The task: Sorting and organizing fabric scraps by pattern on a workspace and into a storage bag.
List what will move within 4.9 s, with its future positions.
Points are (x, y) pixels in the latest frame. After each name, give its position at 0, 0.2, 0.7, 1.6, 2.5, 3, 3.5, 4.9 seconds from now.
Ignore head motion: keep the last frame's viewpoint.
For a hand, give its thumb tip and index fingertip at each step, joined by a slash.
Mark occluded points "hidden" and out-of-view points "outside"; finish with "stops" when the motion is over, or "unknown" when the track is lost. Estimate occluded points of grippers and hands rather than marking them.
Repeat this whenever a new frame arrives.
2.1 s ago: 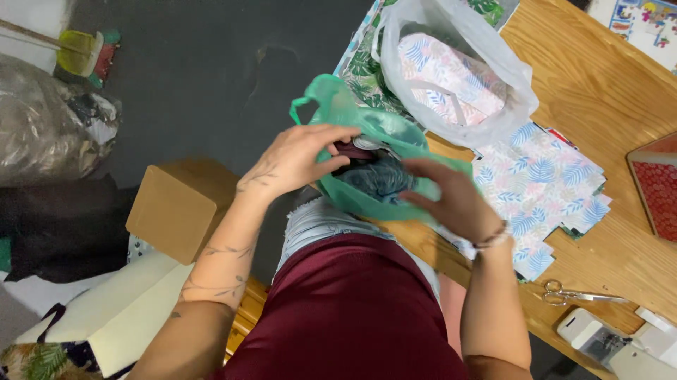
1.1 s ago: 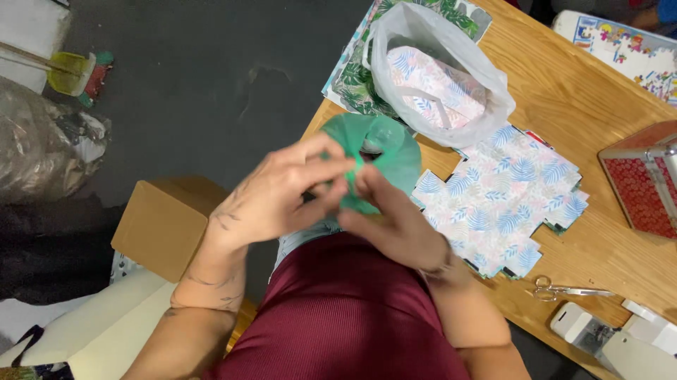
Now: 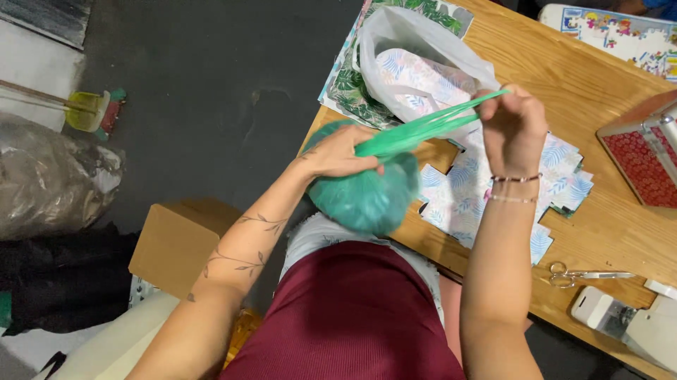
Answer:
green plastic bag of scraps: (363, 185) (399, 217) (406, 160) (355, 171) (466, 144) (415, 63) (424, 55) (353, 147)
white plastic bag: (423, 69) (423, 69) (423, 69) (423, 69) (401, 56) (399, 78) (416, 62) (362, 148)
left hand: (378, 165)/(381, 168) (410, 147)/(411, 156) (378, 150)/(379, 148) (359, 188)/(367, 187) (383, 57)/(379, 46) (374, 92)/(365, 31) (381, 40)/(357, 36) (321, 126)/(311, 134)
right hand: (510, 97)/(502, 110) (508, 95)/(496, 108) (363, 210)/(357, 215) (370, 183)/(363, 173) (502, 131)/(500, 126) (448, 34)/(444, 20) (454, 60)/(510, 21) (348, 153)/(360, 127)

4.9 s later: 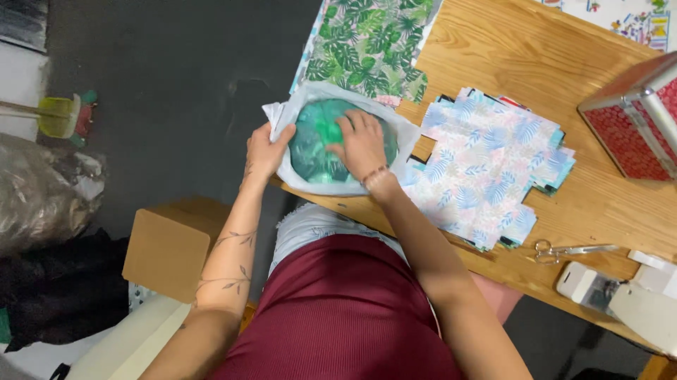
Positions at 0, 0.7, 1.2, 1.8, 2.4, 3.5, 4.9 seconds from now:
green plastic bag of scraps: (333, 140) (496, 68) (413, 37) (417, 41) stops
white plastic bag: (341, 142) (353, 148) (359, 143) (344, 147) stops
pastel leaf-print fabric stack: (484, 167) (484, 167) (484, 167) (507, 169) (519, 177) (518, 221) (521, 158)
left hand: (296, 123)/(287, 132) (295, 131)/(294, 133) (374, 155)/(382, 153) (452, 237)/(480, 204) (444, 229)/(480, 206) (489, 193)/(493, 173) (468, 170)/(459, 156)
right hand: (327, 149)/(337, 121) (541, 33)/(540, 23) (429, 15)/(437, 13) (508, 142)/(529, 97) (517, 146)/(523, 129) (442, 234)/(466, 216) (454, 172)/(479, 158)

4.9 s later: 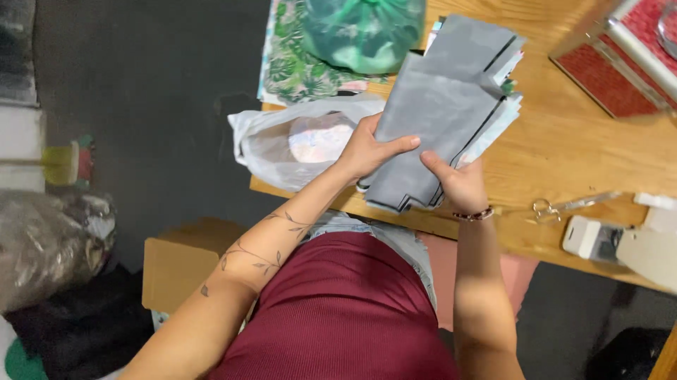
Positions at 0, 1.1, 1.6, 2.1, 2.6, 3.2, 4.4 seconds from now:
white plastic bag: (301, 140) (324, 137) (325, 132) (354, 139) (379, 152) (391, 155) (492, 157)
pastel leaf-print fabric stack: (444, 114) (291, 139) (310, 145) (348, 144) (374, 157) (381, 157) (495, 155)
left hand: (422, 140)/(412, 128) (266, 177)/(256, 142) (253, 164)/(260, 133) (262, 150)/(277, 123) (299, 150)/(319, 129) (303, 141)/(325, 124) (447, 119)/(477, 92)
right hand: (411, 146)/(436, 127) (332, 135)/(325, 129) (322, 135)/(332, 111) (395, 157)/(405, 118) (416, 167)/(430, 155) (447, 198)/(472, 178) (575, 196)/(588, 192)

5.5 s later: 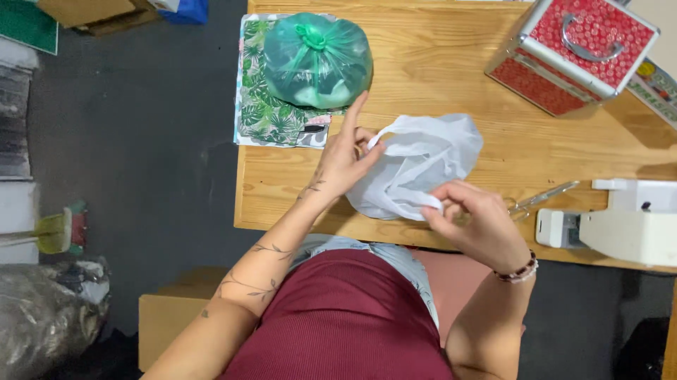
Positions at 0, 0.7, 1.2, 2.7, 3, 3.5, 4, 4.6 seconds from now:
green plastic bag of scraps: (317, 61) (317, 61) (306, 50) (292, 186) (290, 184) (316, 227) (330, 231) hidden
white plastic bag: (415, 167) (386, 182) (329, 174) (265, 199) (268, 198) (287, 237) (306, 236) (321, 211)
left hand: (380, 147)/(364, 94) (352, 258)/(356, 239) (295, 199)/(277, 193) (236, 218)/(215, 132) (193, 115)/(202, 135) (308, 197)/(302, 210) (312, 221)/(317, 225) (300, 170)/(282, 177)
right hand: (428, 214)/(429, 204) (355, 95)/(367, 50) (321, 85)/(309, 46) (335, 240)/(296, 204) (323, 246)/(371, 248) (339, 193)/(331, 197) (338, 199)/(345, 184) (347, 249)/(346, 252)

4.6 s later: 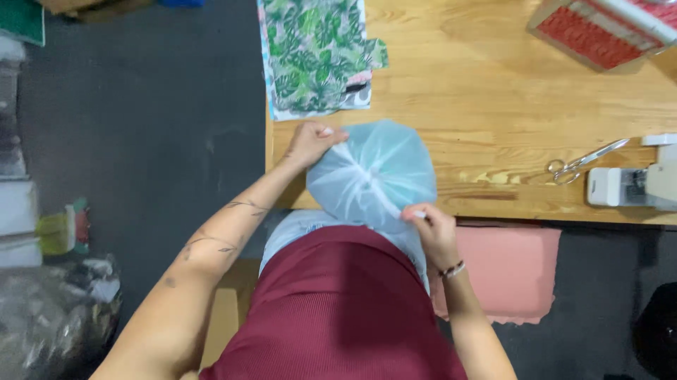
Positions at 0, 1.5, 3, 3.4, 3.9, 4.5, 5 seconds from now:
white plastic bag: (372, 177) (377, 175) (370, 169) (368, 167) (425, 61) outside outside
green monstera-print fabric: (317, 51) (317, 51) (317, 51) (317, 51) (309, 37) (311, 33) (324, 67)
pink and grey patterned fabric stack: (349, 92) (349, 92) (349, 92) (349, 92) (317, 55) (312, 40) (312, 54)
left hand: (345, 137)/(326, 146) (372, 173)/(358, 166) (363, 170)/(352, 173) (334, 143)/(317, 129) (283, 91)/(266, 85) (287, 71)/(262, 70) (311, 102)/(288, 95)
right hand: (407, 214)/(406, 217) (430, 158)/(417, 162) (358, 178)/(363, 174) (356, 185)/(369, 150) (468, 55)/(463, 54) (396, 52)/(409, 36) (364, 118)/(370, 116)

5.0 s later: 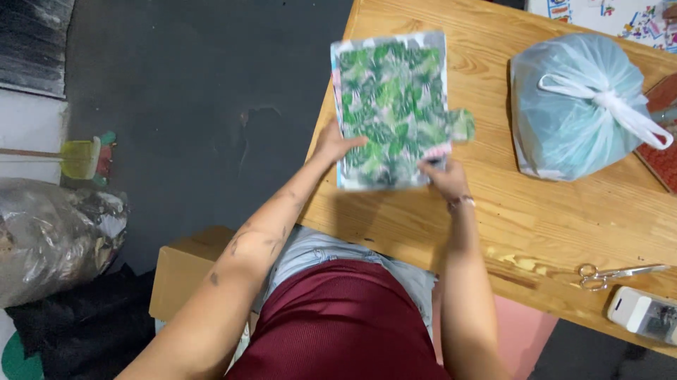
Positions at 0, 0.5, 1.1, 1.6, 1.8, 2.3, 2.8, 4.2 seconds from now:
green monstera-print fabric: (394, 114) (398, 175) (401, 177) (405, 131) (402, 77) (427, 40) (434, 82) (434, 82)
pink and grey patterned fabric stack: (391, 118) (398, 174) stops
small cow-print fabric piece: hidden hidden hidden hidden (400, 173) (400, 173) (408, 174) (517, 235)
left hand: (368, 139)/(346, 122) (358, 183)/(343, 159) (370, 193)/(366, 171) (383, 157)/(376, 142) (381, 124)/(374, 110) (370, 202)/(366, 175) (388, 177)/(383, 149) (402, 226)/(409, 211)
right hand: (416, 168)/(422, 166) (402, 200)/(421, 188) (403, 200)/(420, 189) (435, 187)/(453, 171) (448, 110)/(480, 92) (437, 74)/(441, 53) (406, 183)/(436, 161) (464, 229)/(472, 229)

